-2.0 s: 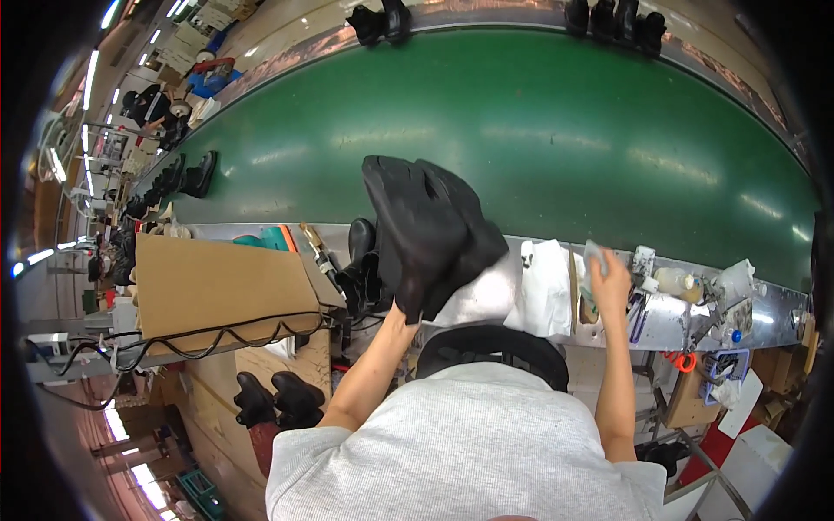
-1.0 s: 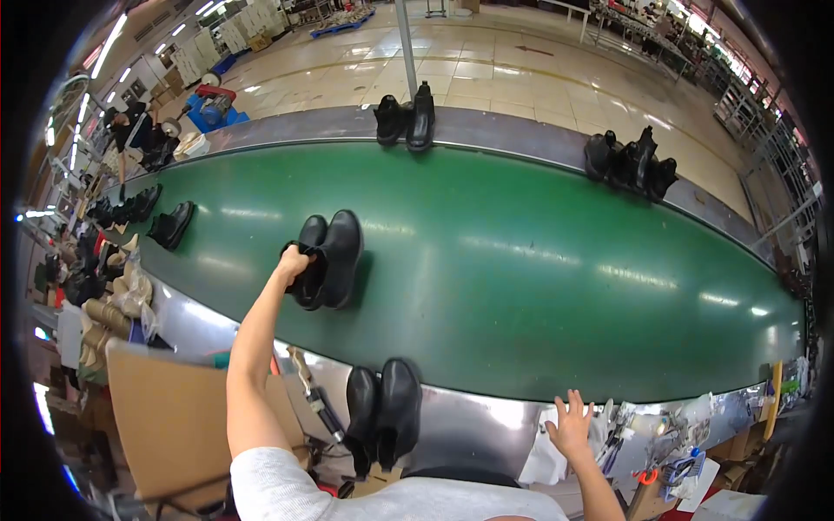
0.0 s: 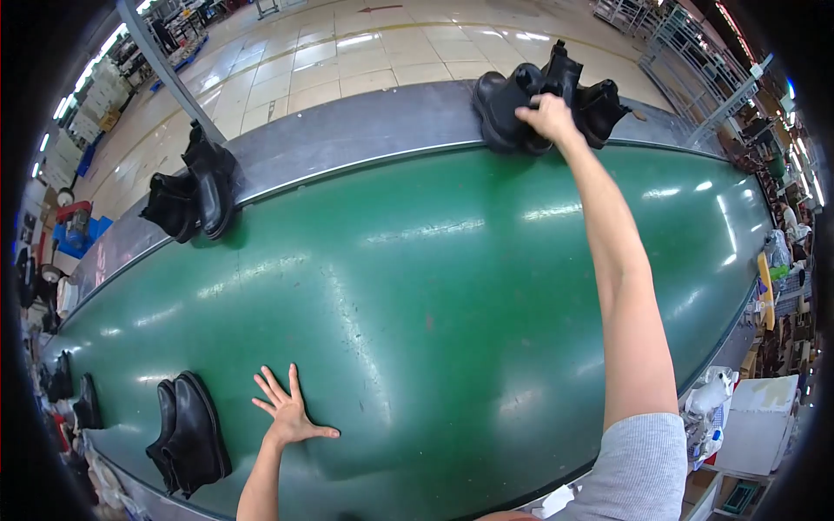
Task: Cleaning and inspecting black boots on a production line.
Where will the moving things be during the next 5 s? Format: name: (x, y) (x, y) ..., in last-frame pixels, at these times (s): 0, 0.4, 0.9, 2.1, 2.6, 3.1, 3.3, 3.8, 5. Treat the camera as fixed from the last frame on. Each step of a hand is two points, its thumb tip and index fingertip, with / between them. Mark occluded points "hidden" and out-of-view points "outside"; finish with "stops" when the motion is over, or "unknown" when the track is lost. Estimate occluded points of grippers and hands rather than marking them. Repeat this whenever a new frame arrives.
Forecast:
black zippered ankle boot: (498, 111) (444, 486) (424, 520) (421, 513) outside outside outside outside outside
black zippered ankle boot: (529, 104) (492, 462) (469, 511) outside (497, 507) (530, 516) (524, 520) (525, 494) (503, 494)
left hand: (339, 440)/(284, 369) (428, 512)/(421, 490) outside outside/(443, 520) outside outside outside outside outside
right hand: (516, 113)/(529, 103) outside/(523, 519) (485, 518)/(501, 487) outside/(514, 515) outside/(514, 499) (543, 512)/outside (549, 511)/outside (553, 511)/(552, 491) (548, 519)/outside

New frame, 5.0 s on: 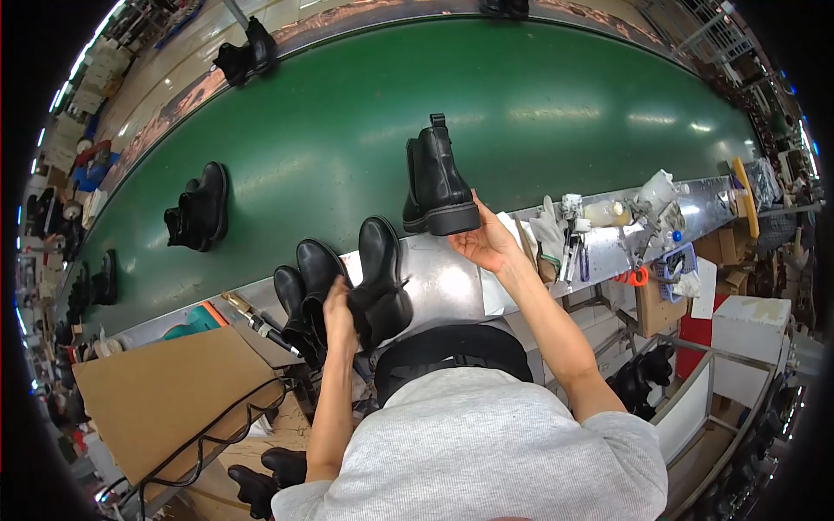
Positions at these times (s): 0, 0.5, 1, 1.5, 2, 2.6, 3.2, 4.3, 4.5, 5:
black zippered ankle boot: (379, 283) (384, 257) stops
black zippered ankle boot: (439, 182) (437, 227) (464, 223) (462, 219) (451, 271) (465, 270) (487, 290) (458, 283) (471, 277) (487, 302)
white cloth: (506, 267) (506, 267) (507, 262) (540, 316) (655, 293) (654, 284) (615, 304) (677, 218) (682, 239) (620, 297)
clear bottle with blue cap: (670, 231) (670, 231) (670, 231) (670, 231) (670, 231) (696, 258) (659, 266) (666, 241) stops
clear bottle with white cap: hidden hidden hidden (672, 191) (672, 191) (672, 191) (672, 191) (700, 189) (715, 208) (657, 248)
left hand: (362, 290)/(350, 274) (427, 264)/(410, 237) (477, 273)/(434, 231) (443, 247)/(429, 223) (406, 264)/(412, 249) (416, 251)/(428, 244) (444, 273)/(449, 263) (414, 278)/(420, 268) (429, 264)/(433, 256) (449, 289)/(450, 275)
right hand: (475, 192)/(456, 207) (463, 250)/(440, 268) (512, 281)/(509, 290) (545, 326)/(549, 310) (658, 273)/(651, 270) (668, 275)/(683, 265) (627, 295)/(646, 281) (691, 205)/(696, 194) (691, 232)/(708, 219) (630, 289)/(646, 267)

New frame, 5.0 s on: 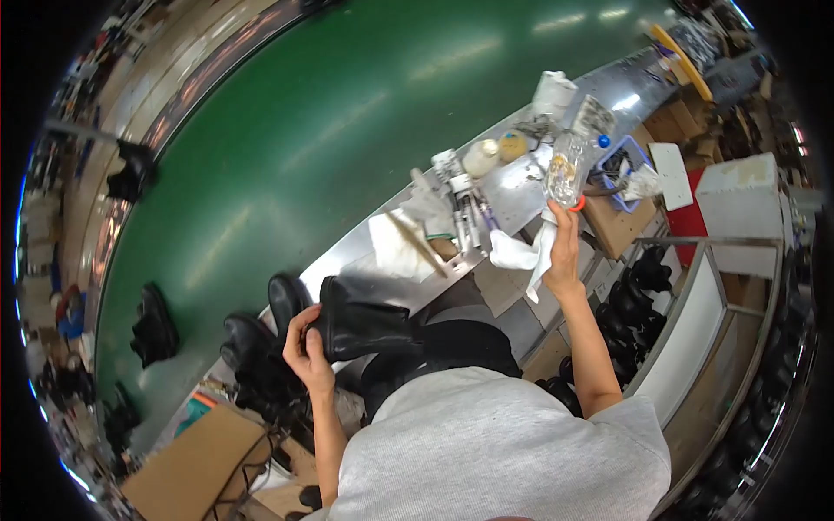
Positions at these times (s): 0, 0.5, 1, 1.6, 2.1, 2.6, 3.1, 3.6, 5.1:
black zippered ankle boot: (362, 322) (363, 340) (341, 333) (340, 338) (337, 339) stops
white cloth: (526, 253) (468, 358) (419, 358) (411, 362) (405, 367) (407, 372) (399, 345) (405, 375) (410, 342)
clear bottle with white cap: (566, 171) (521, 188) stops
left hand: (314, 328)/(316, 311) (331, 330)/(338, 318) (340, 331)/(345, 321) (334, 348)/(338, 336) (330, 352)/(334, 339) stops
right hand: (547, 234)/(554, 201) (446, 324)/(429, 306) (376, 351)/(383, 340) (370, 351)/(373, 349) (367, 360)/(370, 352) (363, 356)/(371, 355) (373, 346)/(376, 346) (367, 366)/(372, 359) (378, 344)/(383, 342)

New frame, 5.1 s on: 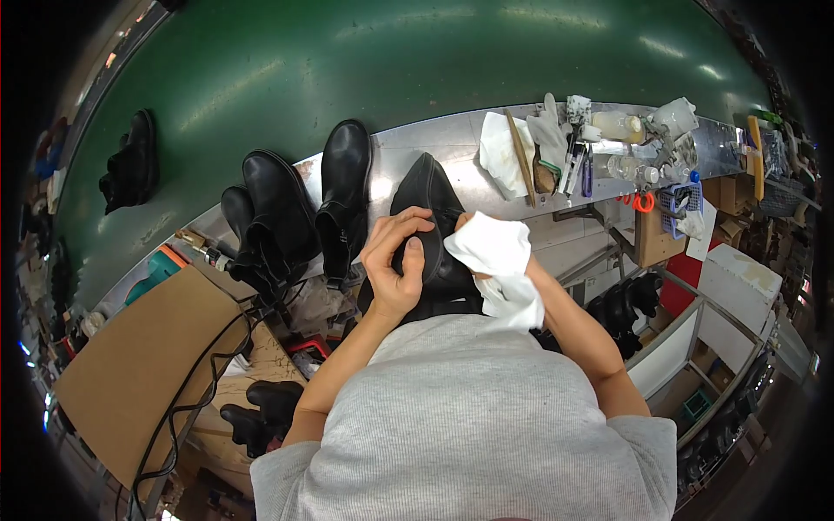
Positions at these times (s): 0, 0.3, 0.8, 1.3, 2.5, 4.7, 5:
black zippered ankle boot: (431, 224) (430, 220) (428, 221) (431, 225) (436, 227) (432, 134) (446, 138)
white cloth: (499, 260) (499, 291) (499, 292) (487, 251) (493, 263) (580, 198) (580, 228)
left hand: (420, 241)/(426, 228) (421, 241)/(426, 226) (420, 241)/(426, 227) (420, 244)/(425, 229) (415, 245)/(422, 229) (356, 163)/(366, 131) (372, 128)/(384, 109)
right hand: (461, 250)/(464, 250) (453, 263)/(459, 261) (453, 262)/(459, 261) (457, 222)/(457, 225) (452, 237)/(457, 243) (606, 222)/(608, 196) (600, 219)/(616, 218)

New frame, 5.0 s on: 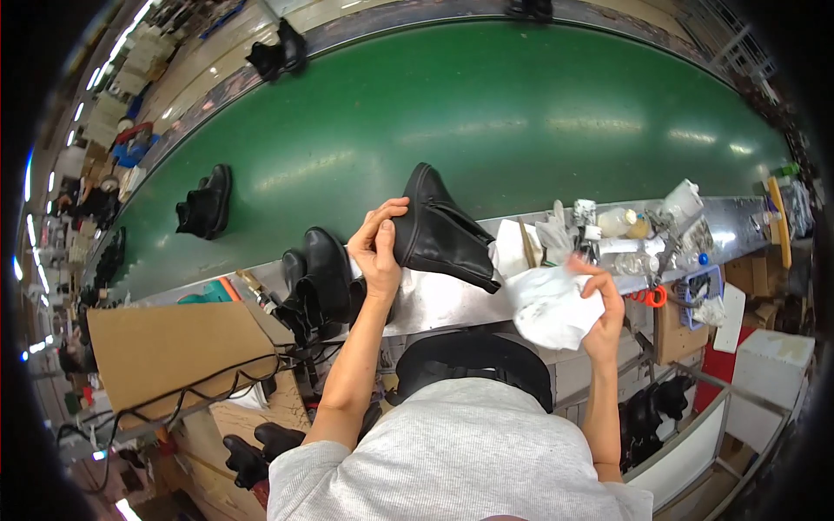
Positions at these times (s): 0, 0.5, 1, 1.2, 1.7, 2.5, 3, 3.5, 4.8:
black zippered ankle boot: (443, 234) (442, 255) (456, 289) (457, 287) (455, 295) (452, 293) (461, 288) (501, 292) (464, 296)
white cloth: (553, 306) (471, 345) (510, 269) stops
white rag: (515, 246) (515, 246) (515, 246) (515, 246) (497, 241) (509, 234) (560, 279) (568, 307) (631, 265)
bottle of cream-colored liquid: (616, 223) (616, 223) (616, 223) (616, 223) (616, 223) (616, 223) (616, 223) (616, 223) (664, 223)
left hand: (390, 222)/(401, 210) (411, 253)/(422, 245) (413, 250)/(424, 251) (413, 245)/(425, 248) (412, 257)/(423, 261) (410, 249)/(424, 258) (420, 249)/(431, 252) (461, 249)/(474, 252) (419, 253)/(435, 258)
right hand: (572, 298)/(587, 295) (463, 310)/(467, 299) (566, 277)/(571, 264) (550, 255)/(555, 233) (503, 244)/(502, 232) (504, 224)/(502, 208) (554, 261)/(560, 256) (575, 316)/(577, 306) (622, 256)/(640, 237)

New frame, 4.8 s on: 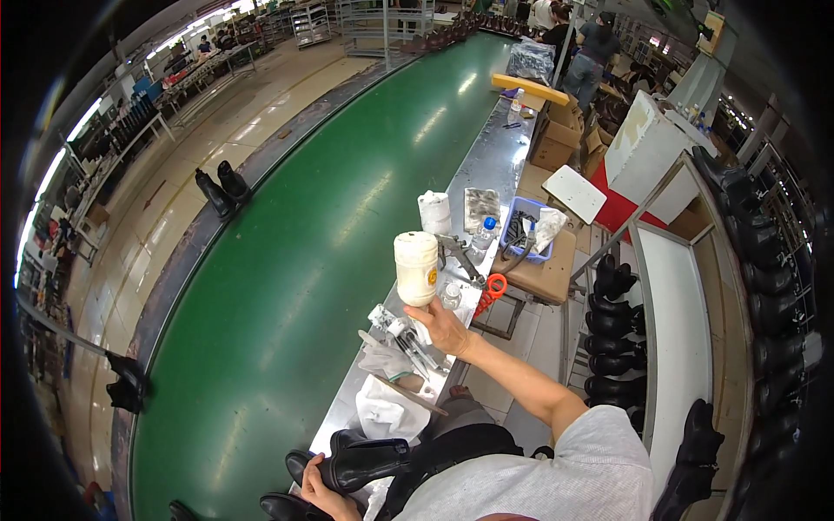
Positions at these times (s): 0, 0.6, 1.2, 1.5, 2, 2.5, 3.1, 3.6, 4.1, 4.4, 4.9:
black zippered ankle boot: (302, 466) (302, 466) (302, 466) (302, 466) (302, 466) (302, 466) (302, 466) (302, 466) (302, 466) (302, 466) (296, 486)
black zippered ankle boot: (364, 462) (360, 463) (356, 473) (354, 472) (354, 477) (372, 473) (367, 473) (373, 475) (299, 440) (323, 405) (313, 390)
white rag: (424, 328) (443, 343) (403, 453) (402, 447) (413, 468) (395, 460) (393, 460) (396, 458) (389, 379) (383, 380) (376, 387)
bottle of cream-colored liquid: (416, 268) (404, 303) stops
left hand: (310, 469)/(323, 461) (324, 470)/(329, 461) (339, 476)/(339, 468) (343, 475)/(341, 467) (342, 484)/(343, 475) (334, 477)/(338, 471) (333, 480)/(338, 473) (340, 487)/(328, 482) (300, 484)/(290, 472) (341, 481)/(297, 473) (313, 511)/(307, 497)
right hand: (420, 322)/(407, 306) (394, 326)/(388, 335) (371, 470)/(365, 465) (379, 462)/(365, 463) (380, 472)/(370, 473) (358, 469)/(357, 462) (368, 466)/(354, 465) (354, 450)/(339, 453) (346, 378)/(337, 356) (323, 387)/(301, 411) (321, 393)/(307, 408)

